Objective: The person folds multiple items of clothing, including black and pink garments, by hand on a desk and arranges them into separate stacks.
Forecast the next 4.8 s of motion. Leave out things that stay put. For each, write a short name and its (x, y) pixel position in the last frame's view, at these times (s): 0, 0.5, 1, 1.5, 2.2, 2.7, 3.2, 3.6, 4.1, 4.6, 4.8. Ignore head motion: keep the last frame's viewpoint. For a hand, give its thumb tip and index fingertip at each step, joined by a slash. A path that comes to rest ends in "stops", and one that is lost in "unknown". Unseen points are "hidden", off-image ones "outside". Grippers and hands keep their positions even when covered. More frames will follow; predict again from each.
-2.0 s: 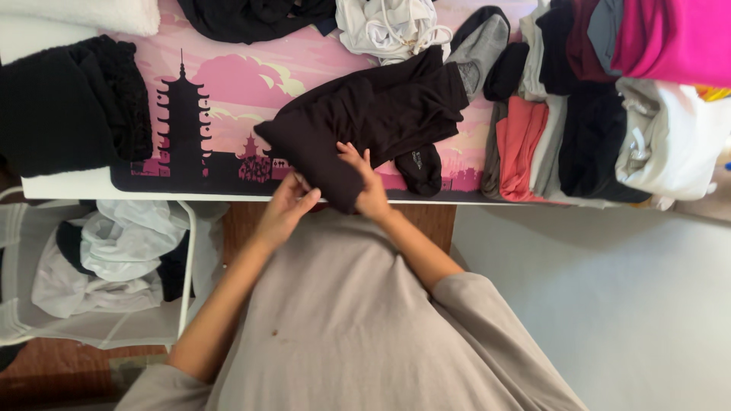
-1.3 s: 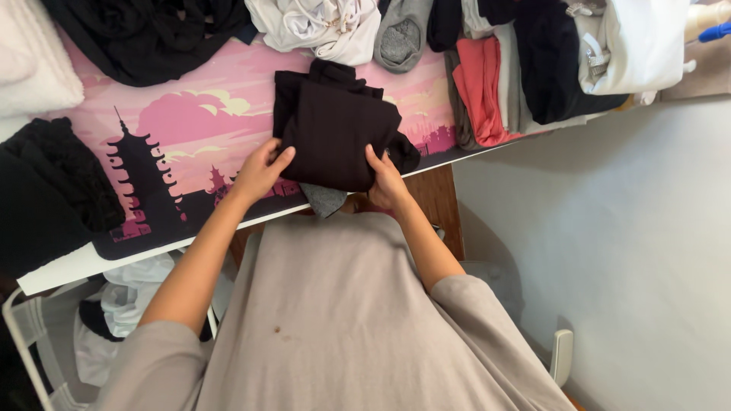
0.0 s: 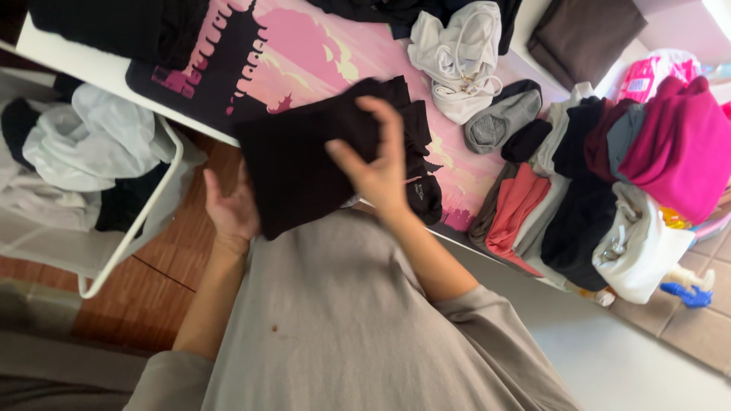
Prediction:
dark brown garment: (320, 154) (335, 149) (363, 152) (382, 154) (426, 181) (486, 190) stops
black lace-up top: hidden hidden hidden hidden hidden hidden hidden (474, 23) (474, 23) (499, 35) (536, 38)
gray sock: (334, 208) (334, 208) (334, 208) (334, 208) (334, 208) (349, 208) (496, 125) (517, 44) stops
black sock: (424, 198) (424, 198) (424, 198) (424, 198) (419, 214) (417, 223) (517, 163) (545, 88) stops
white drawstring garment: (457, 59) (457, 59) (457, 59) (457, 59) (457, 59) (457, 59) (457, 59) (482, 77) (500, 64) (469, 66) (469, 66)
navy garment: hidden hidden hidden hidden hidden hidden (487, 16) outside outside outside outside
left hand: (207, 168)/(255, 152) (285, 185)/(251, 152) (314, 184)/(297, 133) (366, 138)/(351, 118) (405, 184)/(427, 165) (364, 222)/(382, 189) (523, 145)/(517, 115) (451, 16)/outside outside (407, 53)/(425, 26) (422, 33)/(433, 4)
right hand: (334, 148)/(363, 106) (301, 245)/(300, 174) (364, 193)/(362, 168) (415, 181)/(424, 186) (488, 198)/(464, 189) (466, 243)/(461, 224) (550, 182)/(573, 163) (499, 125)/(506, 105) (471, 84)/(472, 77) (560, 11)/(569, 7) (658, 25)/outside

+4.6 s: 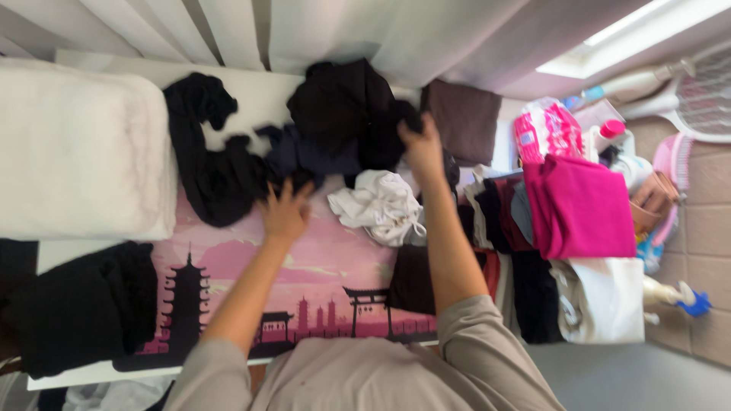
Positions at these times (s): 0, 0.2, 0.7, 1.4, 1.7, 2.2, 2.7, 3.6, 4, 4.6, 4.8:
black lace-up top: (386, 135) (404, 140) (322, 216) (288, 236) (278, 246) (278, 268) (278, 295) (284, 289) (284, 290) (271, 292) (291, 283)
navy garment: (306, 154) (291, 141) (235, 232) stops
left hand: (307, 210)/(309, 184) (309, 192)/(306, 167) (150, 283)/(155, 268) (216, 306)/(194, 310) (141, 323)/(124, 319) (268, 368)/(263, 345) (251, 382)/(252, 356) (190, 353)/(187, 342) (175, 363)/(166, 353) (172, 365)/(153, 360) (159, 366)/(170, 354)
right hand: (398, 129)/(405, 120) (450, 144)/(433, 126) (457, 204)/(434, 186) (330, 274)/(319, 257) (347, 270)/(347, 257) (336, 345)/(316, 321) (338, 337)/(340, 326) (326, 286)/(321, 272) (324, 282)/(326, 274) (269, 337)/(259, 313) (240, 376)/(228, 332)

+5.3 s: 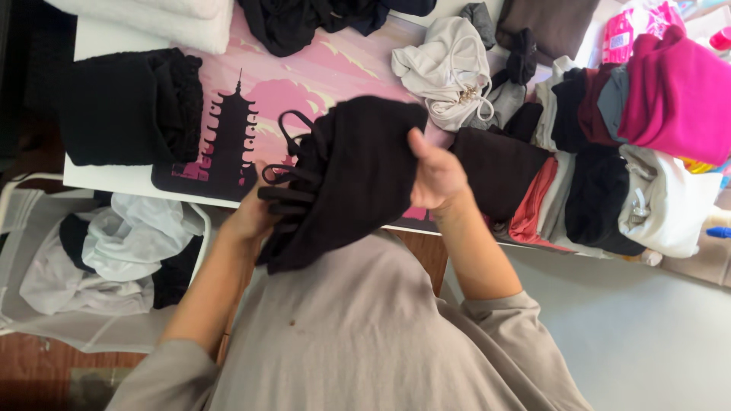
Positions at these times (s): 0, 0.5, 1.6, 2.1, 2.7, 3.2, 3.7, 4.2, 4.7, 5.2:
black lace-up top: (348, 177) (393, 30) (361, 165) (343, 178) (331, 148) (334, 150) (322, 146) (315, 141) (312, 167) (297, 176)
left hand: (273, 160)/(299, 169) (367, 7)/outside (342, 145)/(318, 112) (315, 145)/(321, 135) (213, 115)/(185, 88) (311, 165)/(322, 134) (359, 182)/(350, 137) (354, 190)/(358, 148) (295, 177)/(311, 169) (287, 204)/(265, 192)
right hand: (414, 135)/(372, 137) (448, 15)/outside (393, 181)/(404, 156) (364, 205)/(359, 161) (441, 162)/(442, 153) (374, 175)/(398, 136) (389, 174)/(390, 134) (391, 162)/(373, 143) (298, 142)/(289, 131) (279, 139)/(275, 117)

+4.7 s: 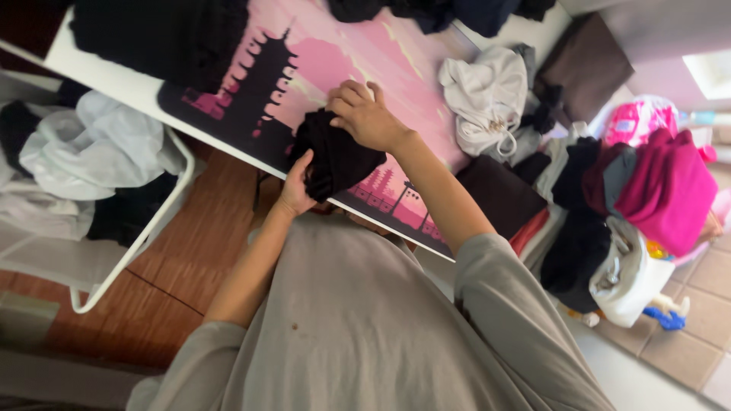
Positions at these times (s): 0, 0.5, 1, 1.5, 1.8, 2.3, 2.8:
black lace-up top: (337, 154) (322, 160) (339, 151) (335, 154) (401, 204) (514, 227) (514, 233)
left hand: (315, 158)/(332, 155) (304, 184)/(285, 165) (359, 171)/(356, 135) (335, 187)/(313, 149) (385, 205)/(374, 179) (486, 209)/(467, 200) (498, 230)/(489, 227)
right hand: (335, 126)/(330, 112) (318, 116)/(320, 93) (375, 174)/(377, 164) (346, 154)/(374, 123) (421, 191)/(419, 184) (562, 243)/(560, 236) (557, 241)/(569, 238)

